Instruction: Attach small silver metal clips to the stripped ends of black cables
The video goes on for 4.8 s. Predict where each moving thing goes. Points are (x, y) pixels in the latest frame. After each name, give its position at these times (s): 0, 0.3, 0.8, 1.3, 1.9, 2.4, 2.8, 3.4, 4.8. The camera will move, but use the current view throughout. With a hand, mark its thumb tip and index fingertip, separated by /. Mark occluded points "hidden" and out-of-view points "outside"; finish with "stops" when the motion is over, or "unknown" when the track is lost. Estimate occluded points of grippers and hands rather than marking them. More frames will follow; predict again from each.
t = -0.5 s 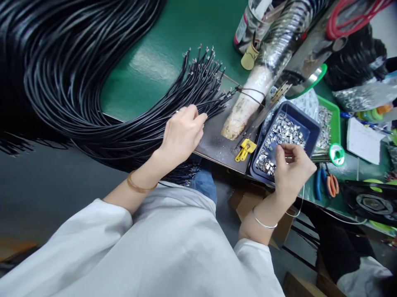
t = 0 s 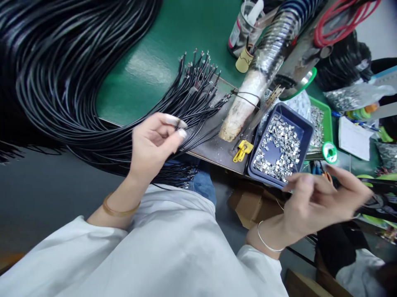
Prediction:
black cable: (176, 129) (219, 175) (215, 158) (217, 160) (215, 163) (214, 161) (213, 158) (213, 155) (215, 153)
small silver metal clip: hidden hidden (274, 154) (234, 157) (237, 158) (234, 159) (238, 157) (232, 155) (233, 152)
left hand: (187, 133)/(185, 127) (230, 187)/(232, 187) (229, 166)/(228, 161) (238, 170)/(231, 167) (230, 165)/(228, 171) (230, 163)/(224, 169) (231, 162)/(227, 162) (229, 158)/(229, 160) (231, 155)/(228, 159)
right hand: (273, 168)/(274, 166) (270, 150)/(271, 154) (282, 149)/(283, 155) (236, 163)/(234, 161) (245, 165)/(242, 163) (236, 168)/(238, 168) (242, 166)/(246, 166) (235, 165)/(237, 165) (233, 158)/(235, 158)

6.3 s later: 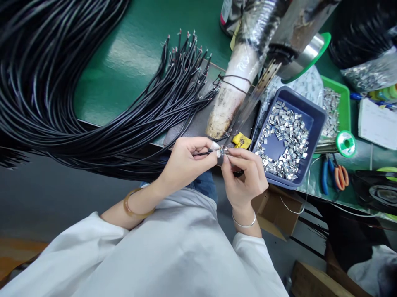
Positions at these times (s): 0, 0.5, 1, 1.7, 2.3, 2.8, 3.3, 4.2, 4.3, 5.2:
yellow plastic clamp: (241, 141) (241, 141) (241, 141) (241, 141) (241, 141) (241, 141) (241, 141) (234, 152) (249, 151) (235, 143)
black cable: (203, 153) (203, 154) (204, 153) (203, 155) (202, 153) (201, 155) (204, 162) (143, 129) (149, 157) (204, 155)
small silver metal clip: (224, 150) (225, 151) (225, 150) (224, 151) (222, 149) (223, 150) (224, 157) (152, 116) (165, 151) (226, 153)
left hand: (221, 154)/(217, 160) (222, 154)/(220, 160) (221, 154)/(221, 159) (221, 157)/(221, 158) (220, 156)/(218, 159) (218, 155)/(218, 161) (214, 163)/(220, 164) (154, 135)/(146, 133) (155, 163)/(154, 161) (220, 158)/(222, 161)
right hand: (225, 157)/(226, 159) (224, 158)/(225, 160) (226, 159)/(228, 161) (225, 160)/(225, 160) (223, 160)/(225, 162) (225, 157)/(224, 156) (257, 162)/(252, 158) (230, 165)/(239, 181) (238, 164)/(247, 181) (230, 162)/(230, 164)

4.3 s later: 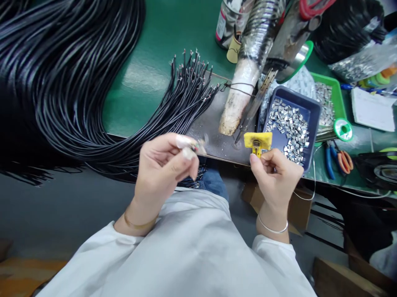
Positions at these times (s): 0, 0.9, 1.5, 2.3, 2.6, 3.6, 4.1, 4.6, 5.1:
yellow plastic clamp: (257, 143) (243, 145) stops
black cable: (192, 148) (218, 152) (217, 150) (216, 151) (217, 150) (217, 151) (216, 148) (222, 155) (217, 161)
small silver metal clip: (203, 143) (237, 147) (235, 144) (235, 145) (236, 144) (234, 145) (235, 143) (237, 150) (234, 157)
left hand: (196, 153)/(196, 150) (233, 152)/(234, 155) (231, 149)/(234, 151) (231, 150)/(233, 153) (233, 149)/(233, 152) (230, 148)/(229, 156) (230, 146)/(232, 151) (227, 163)/(235, 159) (232, 161)/(234, 163)
right hand: (249, 155)/(259, 169) (241, 156)/(243, 156) (238, 155)/(240, 156) (238, 156)/(241, 158) (238, 152)/(239, 153) (237, 154)/(237, 156) (236, 152)/(237, 153) (245, 161)/(244, 153) (235, 160)/(236, 160)

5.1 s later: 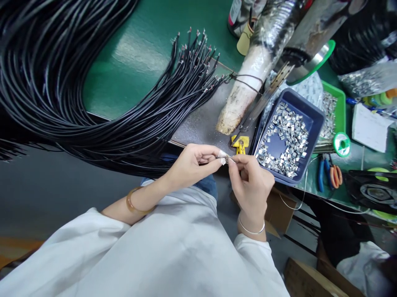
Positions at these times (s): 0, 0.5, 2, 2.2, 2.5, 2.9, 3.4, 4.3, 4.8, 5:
black cable: (210, 160) (209, 154) (209, 182) (195, 163) hidden hidden hidden hidden hidden hidden
black cable: hidden hidden hidden hidden hidden (159, 117) (220, 161) (213, 158) stops
small silver metal clip: (228, 158) (232, 152) (221, 185) hidden hidden hidden hidden hidden hidden hidden
small silver metal clip: hidden hidden hidden hidden hidden hidden (257, 153) (232, 154) stops
left hand: (226, 163)/(228, 166) (227, 155)/(229, 158) (213, 185)/(217, 190) (206, 163)/(211, 162) (185, 117)/(190, 103) (167, 115)/(173, 112) (228, 170)/(231, 169) (234, 163)/(229, 163) (224, 159)/(225, 165) (223, 158)/(227, 163)
right hand: (229, 162)/(230, 162) (239, 158)/(243, 158) (301, 180)/(326, 174) (284, 160)/(291, 160) (271, 139)/(272, 143) (273, 144)/(273, 146) (265, 155)/(271, 161) (235, 158)/(233, 157) (233, 161)/(229, 156) (233, 160)/(229, 156)

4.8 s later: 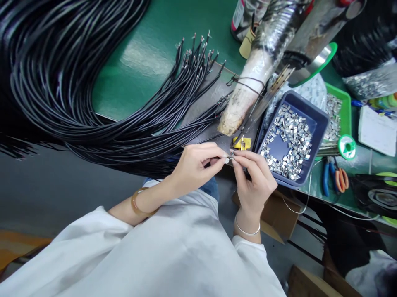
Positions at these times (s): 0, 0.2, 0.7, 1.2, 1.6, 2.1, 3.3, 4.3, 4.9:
black cable: (212, 160) (214, 162) (215, 165) (214, 155) (212, 151) (213, 148) (215, 146) stops
small silver metal clip: (231, 153) (231, 153) (235, 161) (243, 157) (233, 151) (232, 150) (234, 147) (234, 145) (236, 144)
left hand: (226, 160)/(227, 166) (225, 159)/(228, 164) (237, 170)/(228, 171) (233, 162)/(228, 161) (234, 154)/(231, 157) (233, 152)/(230, 155) (232, 150)/(234, 151) stops
right hand: (235, 162)/(230, 157) (234, 161)/(230, 157) (234, 163)/(232, 165) (247, 167)/(251, 164) (238, 160)/(240, 160) (231, 159)/(234, 160) (235, 156)/(237, 157) (232, 157)/(233, 157) (236, 156)/(237, 156)

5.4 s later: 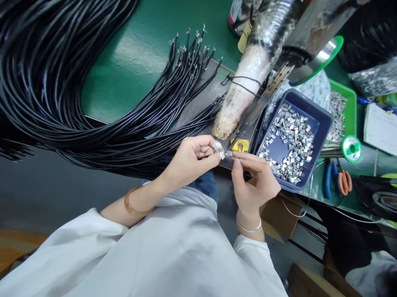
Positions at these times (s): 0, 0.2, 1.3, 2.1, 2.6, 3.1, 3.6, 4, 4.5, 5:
black cable: (208, 153) (208, 162) (207, 158) (207, 154) (206, 184) hidden hidden hidden hidden hidden
black cable: hidden hidden hidden hidden hidden (205, 154) (203, 155) (209, 158) (212, 161) (209, 165)
small silver metal clip: (229, 153) (230, 165) (229, 154) (229, 154) (224, 189) hidden hidden hidden hidden hidden
small silver metal clip: hidden hidden hidden hidden hidden hidden hidden (263, 154) (232, 158) (229, 159)
left hand: (227, 160)/(221, 158) (226, 172)/(220, 171) (224, 159)/(222, 166) (226, 154)/(225, 159) (214, 186)/(218, 189) (214, 156)/(213, 156) (217, 160)/(219, 158) (224, 161)/(217, 165) (232, 169)/(223, 171) (226, 166)/(224, 171)
right hand: (234, 162)/(235, 161) (234, 170)/(234, 172) (230, 161)/(231, 161) (226, 163)/(228, 166) (295, 187)/(330, 182) (273, 141)/(274, 145) (279, 145)/(278, 149) (269, 158)/(270, 164) (239, 164)/(237, 164) (233, 167)/(231, 164)

